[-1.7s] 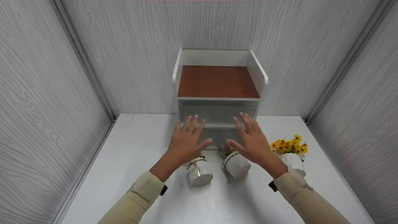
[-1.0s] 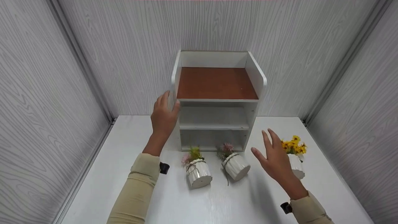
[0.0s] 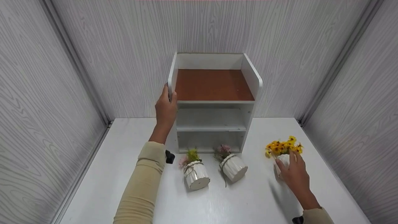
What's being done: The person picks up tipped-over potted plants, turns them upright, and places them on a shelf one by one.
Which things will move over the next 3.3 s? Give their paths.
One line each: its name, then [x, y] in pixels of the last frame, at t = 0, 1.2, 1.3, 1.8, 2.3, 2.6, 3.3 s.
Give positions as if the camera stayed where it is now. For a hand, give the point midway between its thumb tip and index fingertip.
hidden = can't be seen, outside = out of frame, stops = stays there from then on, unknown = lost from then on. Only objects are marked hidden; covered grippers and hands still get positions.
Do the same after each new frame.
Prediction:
white pot with yellow sunflowers: [285, 159] [285, 160] [285, 160] [293, 164] [295, 169] [296, 170] [285, 169]
right hand: [281, 151] [285, 161] [285, 162] [292, 166] [290, 176] [290, 179] [283, 171]

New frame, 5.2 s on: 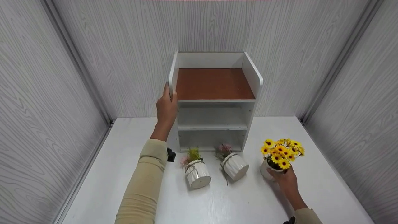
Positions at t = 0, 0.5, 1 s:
white pot with yellow sunflowers: [275, 165] [276, 164] [276, 156]
right hand: [272, 159] [274, 159] [274, 150]

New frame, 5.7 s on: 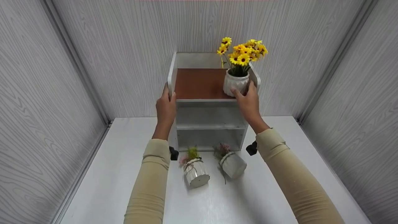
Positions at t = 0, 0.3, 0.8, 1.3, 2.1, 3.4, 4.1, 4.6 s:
white pot with pink flowers: [231, 163] [231, 163] [231, 163] [231, 163] [230, 162] [237, 163] [243, 170] [243, 171]
right hand: [237, 80] [237, 86] [235, 111] [237, 140] [231, 157] [239, 162] [245, 171] [243, 172]

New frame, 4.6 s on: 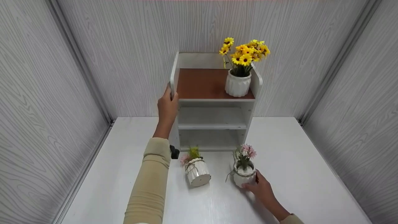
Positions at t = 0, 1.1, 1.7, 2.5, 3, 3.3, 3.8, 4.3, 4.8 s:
white pot with pink flowers: [244, 171] [237, 167] [237, 166] [237, 166] [237, 167] [238, 166] [234, 157] [230, 143] [226, 130]
right hand: [245, 172] [238, 166] [238, 160] [236, 160] [235, 161] [236, 160] [231, 151] [228, 139] [225, 125]

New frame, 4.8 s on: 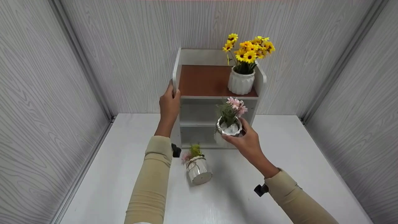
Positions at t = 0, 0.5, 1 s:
white pot with pink flowers: [229, 128] [226, 111] [222, 95]
right hand: [227, 123] [224, 106] [219, 90]

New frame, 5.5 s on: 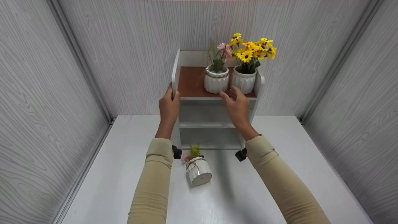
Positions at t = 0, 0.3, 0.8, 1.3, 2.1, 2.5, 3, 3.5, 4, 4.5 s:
white pot with pink and yellow flowers: [197, 167] [197, 167] [197, 167] [197, 167] [197, 166] [198, 166] [199, 167] [205, 171] [205, 174] [207, 174]
right hand: [222, 87] [222, 102] [216, 136] [206, 157] [200, 164] [201, 165] [202, 168] [208, 173] [207, 176] [208, 177]

